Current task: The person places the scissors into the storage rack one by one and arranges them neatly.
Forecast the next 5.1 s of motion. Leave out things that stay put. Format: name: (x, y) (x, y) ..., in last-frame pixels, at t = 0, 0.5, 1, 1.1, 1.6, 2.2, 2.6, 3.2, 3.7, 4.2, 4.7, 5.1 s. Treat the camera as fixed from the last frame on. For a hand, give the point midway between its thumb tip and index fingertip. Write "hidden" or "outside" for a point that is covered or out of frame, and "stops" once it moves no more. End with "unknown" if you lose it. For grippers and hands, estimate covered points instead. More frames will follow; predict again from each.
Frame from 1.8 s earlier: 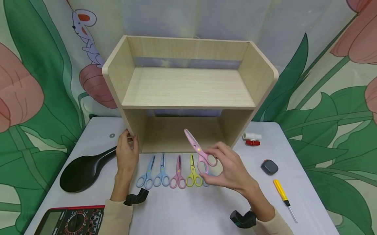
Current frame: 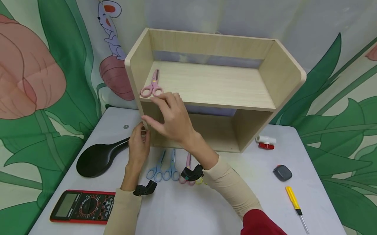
blue scissors: (158, 168) (158, 168) (158, 168) (158, 168) (158, 165) (159, 165) (163, 160) (175, 111) (176, 84) (175, 87) stops
right hand: (149, 108) (161, 150) (160, 175) (161, 175) (162, 175) (165, 175) (169, 170) (182, 123) (183, 95) (181, 96) (179, 105) (176, 137)

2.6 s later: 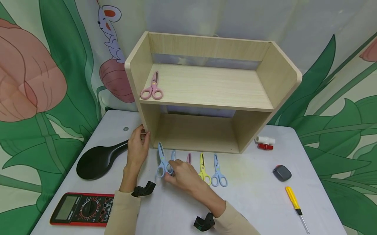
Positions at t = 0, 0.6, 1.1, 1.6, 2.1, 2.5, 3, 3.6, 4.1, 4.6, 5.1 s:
blue scissors: (163, 162) (175, 112) (176, 85) stops
blue scissors: (174, 156) (174, 156) (174, 156) (174, 156) (174, 156) (174, 156) (174, 156) (172, 169) (170, 162) (176, 135) (196, 92)
right hand: (169, 171) (181, 124) (182, 96) (181, 98) (179, 106) (176, 138) (170, 167) (171, 178) (171, 169) (177, 145) (195, 101)

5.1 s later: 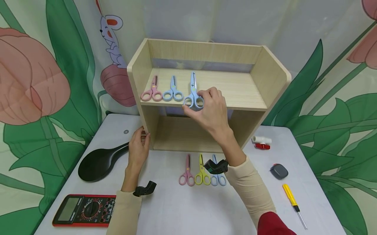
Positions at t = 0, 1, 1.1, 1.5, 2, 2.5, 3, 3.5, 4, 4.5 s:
pink scissors: (187, 172) (187, 172) (187, 172) (187, 172) (187, 172) (187, 172) (187, 169) (187, 167) (182, 169) (178, 156)
right hand: (193, 102) (193, 96) (193, 98) (192, 124) (193, 161) (187, 182) (186, 181) (190, 179) (189, 179) (187, 167)

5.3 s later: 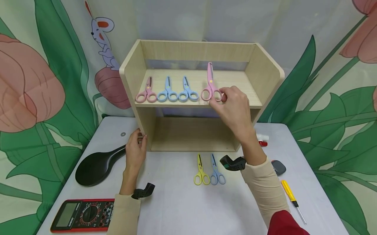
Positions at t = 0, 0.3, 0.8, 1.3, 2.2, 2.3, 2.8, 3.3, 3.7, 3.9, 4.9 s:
yellow scissors: (201, 172) (201, 172) (201, 172) (201, 172) (200, 171) (200, 171) (199, 170) (199, 166) (203, 146) (215, 126) (226, 89)
right hand: (218, 97) (217, 96) (217, 95) (213, 120) (202, 181) (202, 181) (205, 179) (206, 174) (209, 157) (220, 138) (234, 92)

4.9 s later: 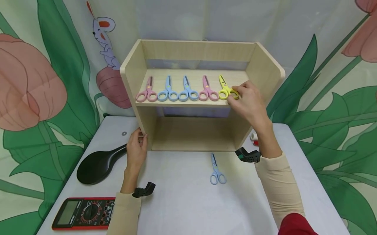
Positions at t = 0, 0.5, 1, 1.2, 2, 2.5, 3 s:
blue scissors: (216, 170) (216, 170) (216, 170) (216, 170) (214, 169) (226, 145) (250, 103)
right hand: (235, 92) (238, 100) (224, 140) (219, 157) (218, 177) (228, 157) (252, 113)

